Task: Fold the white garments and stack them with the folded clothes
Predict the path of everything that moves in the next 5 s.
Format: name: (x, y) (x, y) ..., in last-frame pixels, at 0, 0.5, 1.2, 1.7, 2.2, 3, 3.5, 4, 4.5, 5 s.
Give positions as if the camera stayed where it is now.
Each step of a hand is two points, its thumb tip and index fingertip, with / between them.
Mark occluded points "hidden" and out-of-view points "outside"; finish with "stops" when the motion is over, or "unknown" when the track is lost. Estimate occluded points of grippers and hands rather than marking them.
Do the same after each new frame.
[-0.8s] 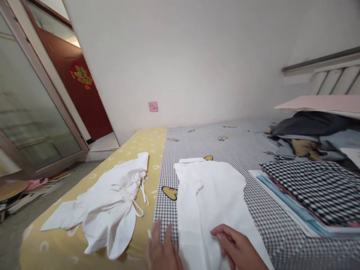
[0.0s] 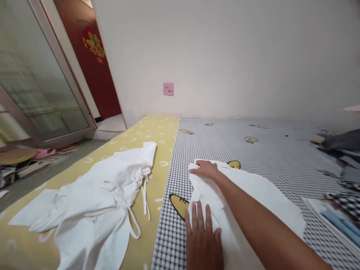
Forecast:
white collared shirt: (242, 210) (244, 205) (241, 217) (247, 244) outside (232, 239) (221, 235) (230, 261) outside outside
left hand: (214, 226)/(208, 206) (213, 225)/(204, 205) (206, 221)/(203, 204) (210, 219)/(202, 200) outside/(262, 257) unknown
right hand: (189, 170)/(193, 167) (195, 165)/(195, 164) (188, 179)/(188, 170) outside/(308, 266) outside (296, 211)/(295, 216) (220, 191)/(218, 181) outside outside outside

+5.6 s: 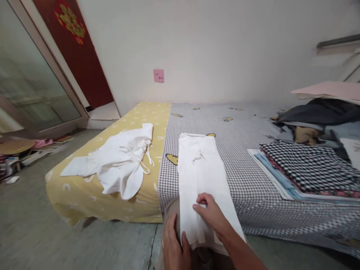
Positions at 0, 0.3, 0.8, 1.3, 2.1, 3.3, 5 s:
white collared shirt: (204, 187) (203, 187) (205, 188) (206, 192) (201, 163) stops
left hand: (178, 232)/(173, 216) (178, 231)/(171, 218) (177, 233)/(180, 221) (174, 198)/(187, 190) (188, 168)/(187, 172) (180, 168)/(175, 165) (177, 159)/(177, 155)
right hand: (195, 205)/(198, 202) (189, 206)/(194, 198) (197, 211)/(192, 198) (241, 204)/(223, 197) (216, 171)/(211, 172) (202, 166)/(199, 158) unknown

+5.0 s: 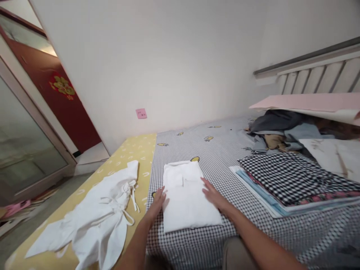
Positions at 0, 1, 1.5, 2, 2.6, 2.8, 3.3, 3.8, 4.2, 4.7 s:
white collared shirt: (188, 197) (188, 191) (191, 208) (189, 197) (189, 194) (189, 192) (190, 201) (189, 198) (188, 195) (188, 193)
left hand: (165, 197)/(166, 191) (167, 217)/(171, 211) (167, 221)/(173, 213) (164, 178)/(174, 183) (169, 191)/(159, 179) (168, 180)/(165, 169) (185, 193)/(183, 183) (174, 188)/(175, 184) (146, 215)/(148, 209) (150, 216)/(148, 207)

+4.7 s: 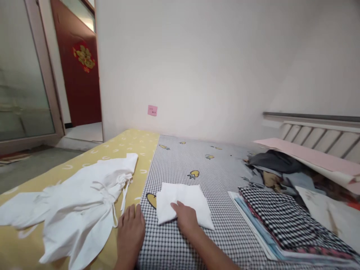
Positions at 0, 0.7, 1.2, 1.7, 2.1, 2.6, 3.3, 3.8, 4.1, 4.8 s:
white collared shirt: (184, 204) (197, 209) (198, 210) (195, 213) (199, 218) (198, 219) outside (197, 259) (200, 258) outside
left hand: (139, 216)/(138, 205) (140, 212)/(138, 203) (139, 211)/(136, 203) (178, 200)/(173, 194) (177, 219)/(179, 208) (175, 221)/(179, 224) (166, 247)/(170, 240) (187, 226)/(190, 217) (189, 211)/(190, 213) (173, 256)/(179, 251)
right hand: (178, 210)/(170, 203) (210, 214)/(207, 208) (234, 242)/(232, 237) unknown

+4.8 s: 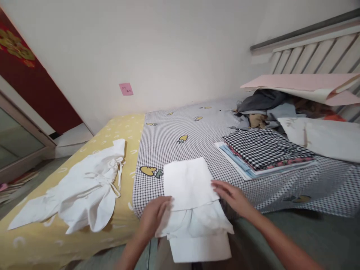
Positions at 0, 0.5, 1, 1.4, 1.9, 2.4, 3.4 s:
white collared shirt: (192, 206) (193, 207) (193, 208) (194, 212) (192, 212) (195, 196) (186, 178)
left hand: (165, 205)/(171, 200) (178, 206)/(183, 192) (183, 229)/(190, 218) (150, 208)/(160, 198) (167, 213)/(180, 211) (172, 190)/(176, 189) (161, 174)/(163, 174)
right hand: (217, 192)/(209, 184) (214, 198)/(198, 192) (211, 218)/(198, 213) (235, 197)/(220, 188) (209, 211)/(198, 214) (206, 183)/(201, 182) (204, 163)/(204, 152)

